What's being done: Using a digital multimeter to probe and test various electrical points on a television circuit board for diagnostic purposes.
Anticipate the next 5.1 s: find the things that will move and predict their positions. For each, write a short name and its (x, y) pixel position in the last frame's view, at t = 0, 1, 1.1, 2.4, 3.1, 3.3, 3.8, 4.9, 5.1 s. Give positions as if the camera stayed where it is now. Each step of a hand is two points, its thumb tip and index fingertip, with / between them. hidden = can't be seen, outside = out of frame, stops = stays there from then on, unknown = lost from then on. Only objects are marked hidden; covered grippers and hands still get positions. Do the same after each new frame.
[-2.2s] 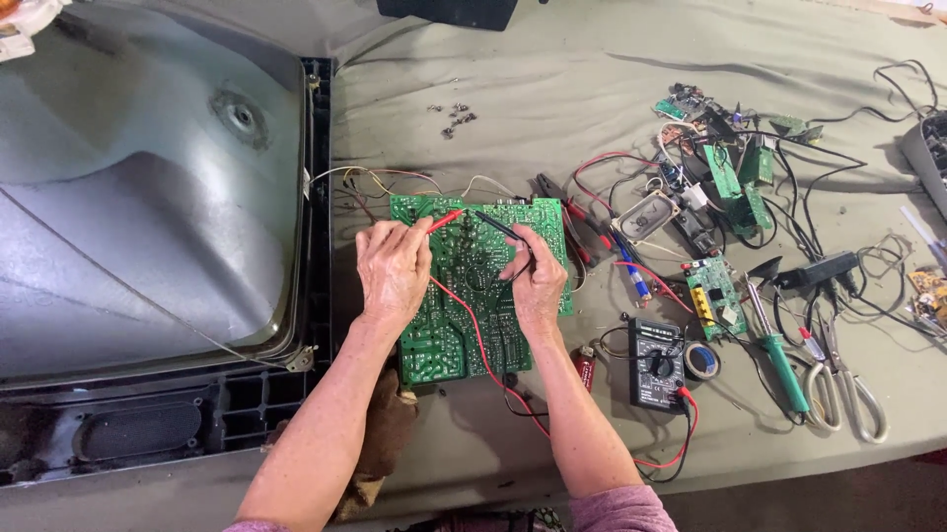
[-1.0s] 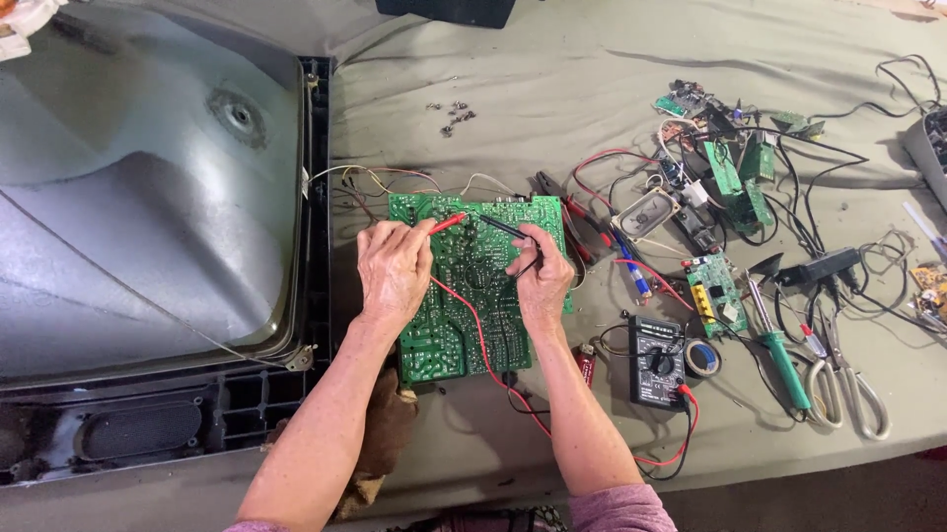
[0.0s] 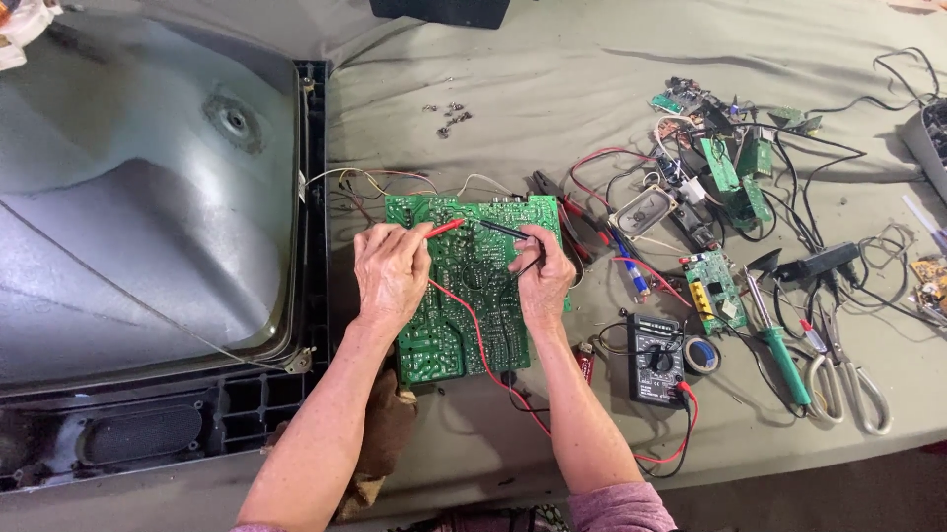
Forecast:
red multimeter probe: (441, 229) (438, 230) (437, 229) (424, 228) stops
black multimeter probe: (506, 231) (501, 232) (499, 230) (492, 231) (488, 232) (488, 233) (485, 232) stops
left hand: (420, 239)/(431, 230) (417, 239)/(427, 230) (417, 239)/(426, 230) (401, 238)/(413, 228) (402, 239)/(415, 230) (399, 238)/(412, 228) stops
right hand: (532, 240)/(520, 234) (529, 239)/(514, 235) (528, 239)/(514, 235) (519, 243)/(507, 234) (513, 244)/(503, 234) (516, 244)/(503, 234) (512, 245)/(501, 236) stops

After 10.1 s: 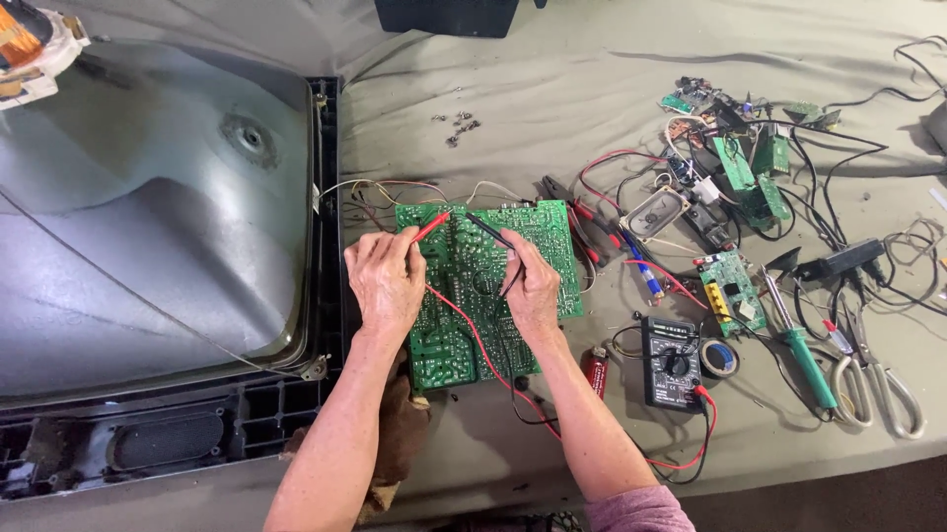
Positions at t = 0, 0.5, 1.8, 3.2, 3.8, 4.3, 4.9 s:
red multimeter probe: (429, 228) (429, 228) (427, 226) (420, 221) (411, 215) (406, 208) (411, 207)
black multimeter probe: (491, 232) (484, 232) (482, 231) (490, 228) (485, 222) (473, 206) (472, 211)
left hand: (412, 244)/(418, 233) (414, 245)/(420, 234) (413, 242)/(419, 231) (404, 240)/(410, 227) (397, 237)/(402, 223) (390, 230)/(397, 215) (395, 225)/(404, 211)
right hand: (513, 252)/(502, 235) (510, 254)/(495, 237) (507, 250)/(494, 233) (513, 247)/(502, 230) (509, 242)/(499, 227) (501, 220)/(486, 207) (496, 231)/(484, 215)

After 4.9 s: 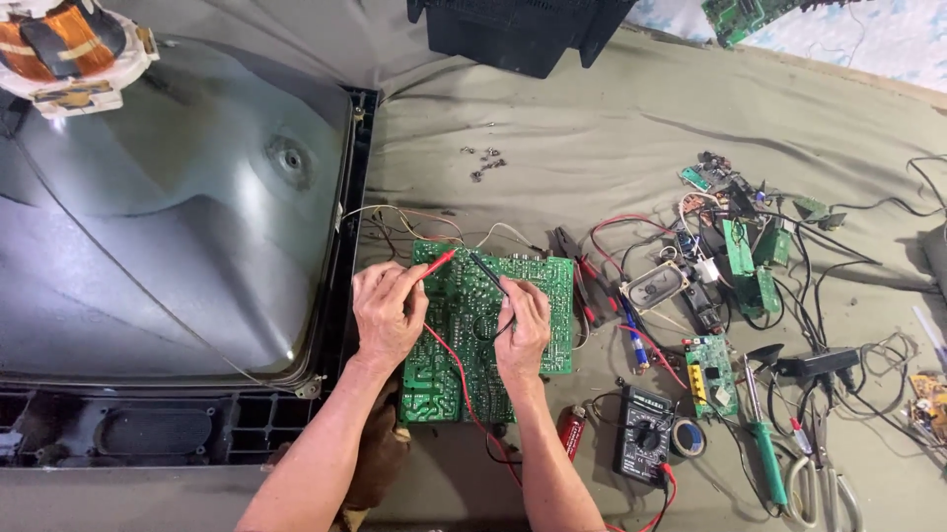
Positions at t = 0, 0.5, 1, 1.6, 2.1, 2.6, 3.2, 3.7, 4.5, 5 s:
red multimeter probe: (435, 265) (436, 266) (433, 267) (434, 270) (432, 269) (414, 264) (397, 302) (393, 315) stops
black multimeter probe: (490, 273) (485, 274) (481, 276) (482, 278) (481, 279) (477, 277) (476, 319) (447, 331) stops
left hand: (417, 278)/(428, 268) (417, 279)/(427, 270) (416, 279)/(427, 272) (416, 281)/(427, 275) (413, 281)/(424, 274) (398, 279)/(408, 270) (379, 321)/(387, 310) (373, 331)/(383, 321) stops
right hand: (508, 297)/(501, 280) (504, 299)/(496, 280) (502, 301)/(493, 282) (502, 303)/(495, 284) (501, 304)/(493, 285) (499, 302)/(490, 283) (503, 343)/(491, 326) (464, 355)/(453, 335) stops

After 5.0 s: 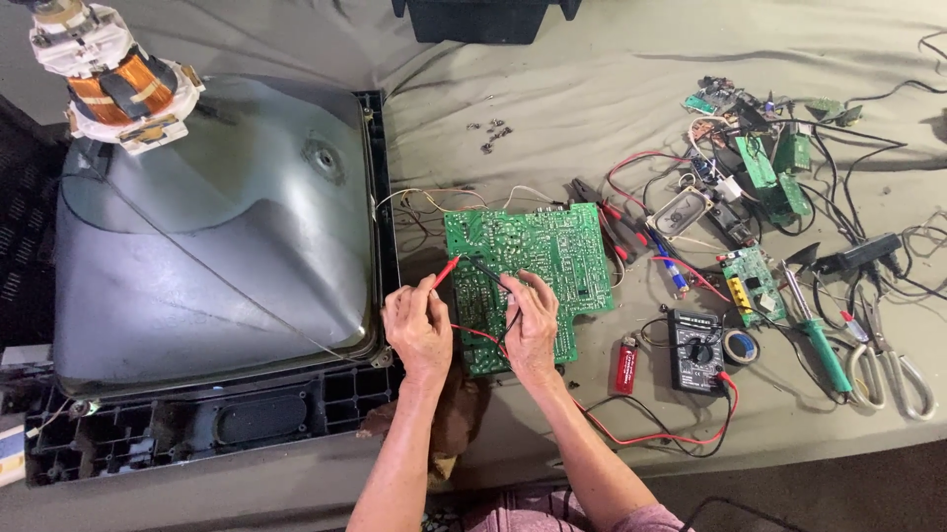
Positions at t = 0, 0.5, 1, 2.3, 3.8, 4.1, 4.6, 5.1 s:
red multimeter probe: (444, 272) (438, 273) (436, 275) (450, 285) (456, 288) stops
black multimeter probe: (494, 276) (488, 278) (487, 279) (507, 290) (513, 294) (511, 295) (509, 293) (517, 293)
left hand: (428, 290)/(436, 280) (423, 291)/(430, 280) (422, 292)/(429, 283) (432, 298)/(441, 290) (438, 301)/(447, 293) stops
right hand: (514, 295)/(500, 279) (504, 298)/(491, 283) (503, 298)/(490, 281) (528, 305)/(513, 291) (533, 308)/(519, 296) (533, 309)/(519, 296) (532, 309)/(517, 296) (542, 308)/(526, 295)

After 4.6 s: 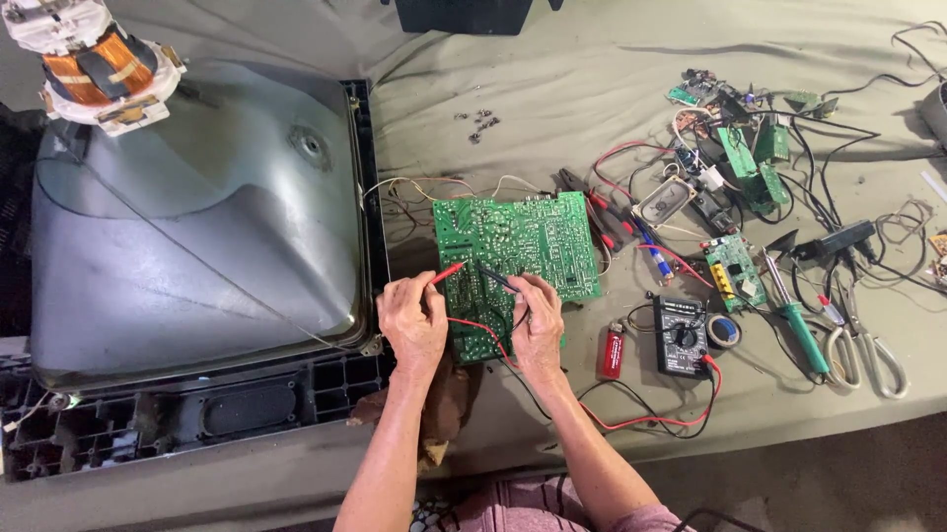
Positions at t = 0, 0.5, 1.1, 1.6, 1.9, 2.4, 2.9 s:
red multimeter probe: (444, 273) (449, 274) (449, 274) (449, 273) (451, 276) (455, 291) (451, 293)
black multimeter probe: (499, 278) (506, 277) (503, 280) (503, 279) (507, 282) (511, 290) (510, 296)
left hand: (426, 285)/(436, 279) (432, 286)/(440, 277) (433, 286)/(441, 277) (432, 286)/(441, 278) (433, 287)/(442, 279) (437, 305)/(446, 293) (432, 307)/(440, 295)
right hand: (521, 294)/(506, 281) (531, 292)/(515, 279) (526, 295)/(511, 282) (527, 294)/(512, 282) (532, 297)/(517, 284) (537, 303)/(522, 292) (533, 307)/(519, 294)

